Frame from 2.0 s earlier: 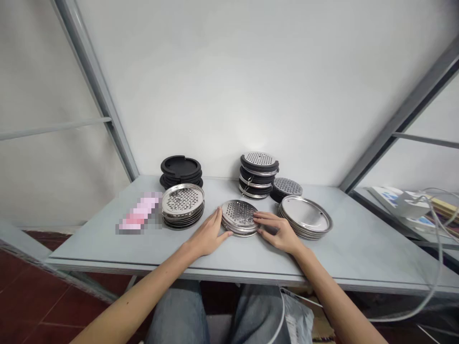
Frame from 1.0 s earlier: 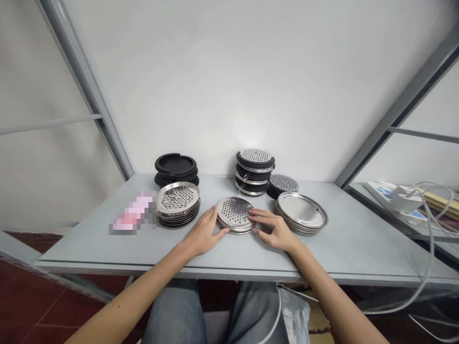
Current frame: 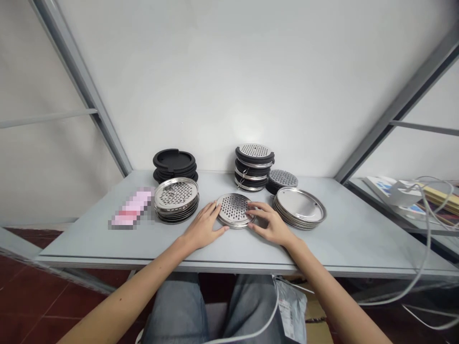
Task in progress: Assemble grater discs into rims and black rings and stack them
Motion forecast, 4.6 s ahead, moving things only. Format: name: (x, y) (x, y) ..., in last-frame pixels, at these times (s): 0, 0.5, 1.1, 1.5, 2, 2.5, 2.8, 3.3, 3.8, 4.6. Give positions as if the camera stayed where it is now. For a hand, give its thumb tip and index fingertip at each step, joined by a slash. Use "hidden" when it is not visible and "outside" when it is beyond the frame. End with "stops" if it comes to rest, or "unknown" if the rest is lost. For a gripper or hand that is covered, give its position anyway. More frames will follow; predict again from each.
left hand: (227, 227)/(222, 204) (229, 227)/(222, 207) (227, 220)/(227, 205) (228, 216)/(230, 207) (222, 214)/(232, 205) (226, 218)/(238, 209) (223, 214)/(232, 201) (227, 219)/(238, 211) (225, 219)/(236, 207) (230, 221)/(233, 204)
right hand: (250, 224)/(245, 214) (249, 229)/(244, 213) (253, 218)/(247, 206) (256, 216)/(248, 205) (258, 213)/(251, 202) (258, 212)/(253, 199) (262, 209)/(255, 201) (255, 216)/(246, 205) (254, 216)/(245, 205) (246, 223)/(242, 204)

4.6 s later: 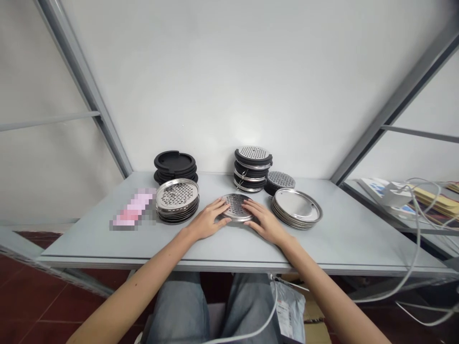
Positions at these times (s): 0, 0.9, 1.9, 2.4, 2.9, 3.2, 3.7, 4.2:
rimmed steel grater disc: (237, 207) (234, 207) (241, 208) (241, 209) (243, 207) (246, 206) (251, 203) (248, 200)
black ring holder: (174, 161) (174, 161) (174, 161) (175, 161) (157, 151) (184, 145) (220, 214) (228, 207)
left hand: (230, 221)/(232, 204) (232, 210)/(231, 204) (207, 173)/(209, 168) (163, 171)/(165, 167) (149, 163)/(151, 162) (177, 169)/(182, 163) (213, 231)/(219, 225) (225, 223)/(231, 211)
right hand: (245, 223)/(241, 205) (240, 204)/(236, 199) (243, 207)/(243, 198) (244, 207)/(243, 198) (246, 206)/(245, 197) (250, 205)/(245, 201) (252, 218)/(248, 204) (252, 215)/(245, 204)

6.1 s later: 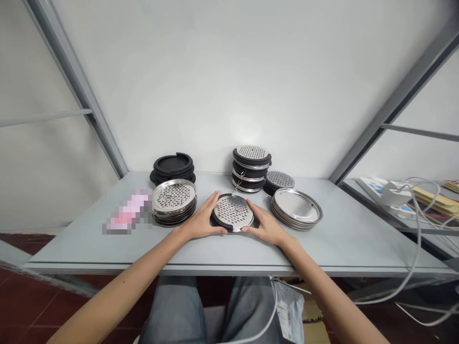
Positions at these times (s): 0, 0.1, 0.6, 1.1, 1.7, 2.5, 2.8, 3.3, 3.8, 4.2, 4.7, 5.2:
rimmed steel grater disc: (234, 211) (234, 210) (233, 210) (233, 210) (237, 203) (236, 204) (232, 203) (232, 201) (237, 203) (237, 205) (236, 206) (239, 203)
black ring holder: (234, 214) (234, 213) (233, 213) (233, 213) (236, 206) (236, 207) (233, 205) (232, 204) (237, 206) (236, 210) (235, 210) (238, 207)
left hand: (227, 233)/(220, 191) (228, 233)/(222, 193) (229, 233)/(218, 192) (228, 236)/(222, 200) (225, 221)/(229, 203) (219, 216)/(232, 205) (218, 216)/(227, 205) (220, 215)/(226, 202) (225, 218)/(226, 198) (219, 214)/(226, 206) (220, 212)/(224, 205) (219, 210)/(221, 200)
right hand: (243, 229)/(247, 198) (243, 229)/(247, 198) (243, 228)/(246, 198) (243, 226)/(246, 198) (245, 219)/(249, 202) (249, 216)/(247, 202) (246, 216)/(243, 205) (243, 222)/(243, 203) (254, 213)/(249, 201) (253, 215)/(248, 202) (252, 214)/(250, 201) (258, 211)/(254, 200)

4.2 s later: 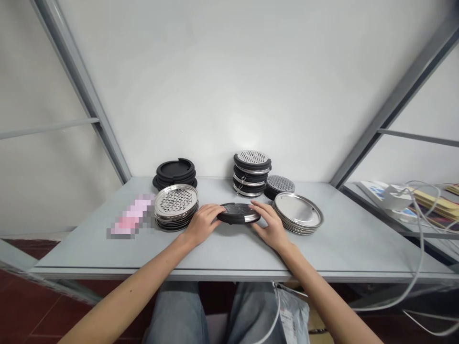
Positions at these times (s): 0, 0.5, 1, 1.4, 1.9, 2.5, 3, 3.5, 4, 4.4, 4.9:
rimmed steel grater disc: (238, 210) (237, 211) (240, 208) (248, 200) (262, 140) (252, 151) stops
black ring holder: (237, 215) (236, 215) (239, 212) (246, 206) (262, 143) (252, 156) stops
left hand: (220, 219)/(227, 211) (221, 217)/(225, 210) (220, 215)/(223, 205) (221, 214)/(225, 208) (220, 215)/(224, 216) (220, 217)/(224, 221) (215, 215)/(223, 214) (217, 217)/(225, 217) stops
right hand: (254, 220)/(249, 206) (253, 219)/(250, 205) (259, 216)/(255, 205) (266, 209)/(265, 193) (261, 148)/(253, 143) (250, 160)/(246, 153) (251, 168)/(246, 158) (246, 212)/(240, 209) (245, 213)/(240, 213) stops

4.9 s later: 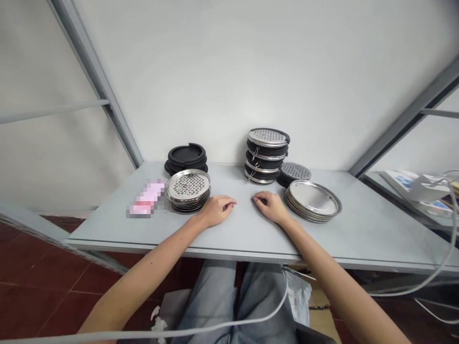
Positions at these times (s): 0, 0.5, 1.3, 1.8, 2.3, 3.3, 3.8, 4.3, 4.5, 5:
small flat perforated disc: (296, 171) (296, 171) (296, 171) (296, 171) (296, 171) (296, 171) (293, 169) (302, 161) (314, 156) (244, 189)
left hand: (231, 205)/(238, 205) (230, 203)/(237, 203) (187, 160)/(185, 155) (211, 172)/(210, 164) (244, 208)/(248, 203) (241, 206)/(243, 206) (241, 206)/(244, 206) (241, 206)/(244, 207) (240, 206)/(244, 206) (238, 196)/(240, 185)
right hand: (256, 199)/(251, 200) (256, 199)/(251, 201) (256, 200)/(251, 201) (256, 200)/(251, 202) (275, 188)/(271, 186) (292, 169)/(293, 167) (289, 172)/(292, 169) (307, 160)/(306, 161) (321, 155)/(319, 154) (253, 196)/(247, 193)

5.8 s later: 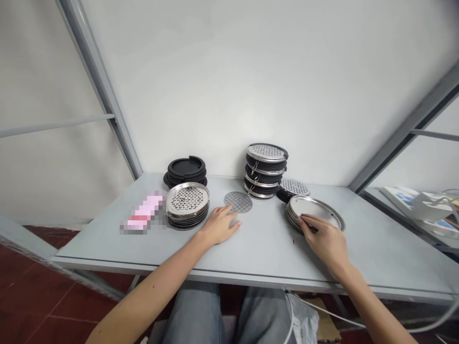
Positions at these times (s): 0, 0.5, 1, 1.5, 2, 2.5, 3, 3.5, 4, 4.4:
small flat perforated disc: (238, 202) (229, 198) stops
shallow steel plate: (316, 214) (307, 202) (305, 204) (318, 216) (300, 204) (281, 208) stops
left hand: (240, 224)/(238, 214) (238, 220)/(230, 207) (238, 221)/(233, 209) (238, 221)/(234, 210) stops
right hand: (303, 221)/(298, 221) (306, 214)/(305, 213) (301, 215)/(299, 213) (305, 220)/(304, 219) (299, 215)/(298, 212) (283, 229)/(280, 228) (279, 223)/(277, 223) stops

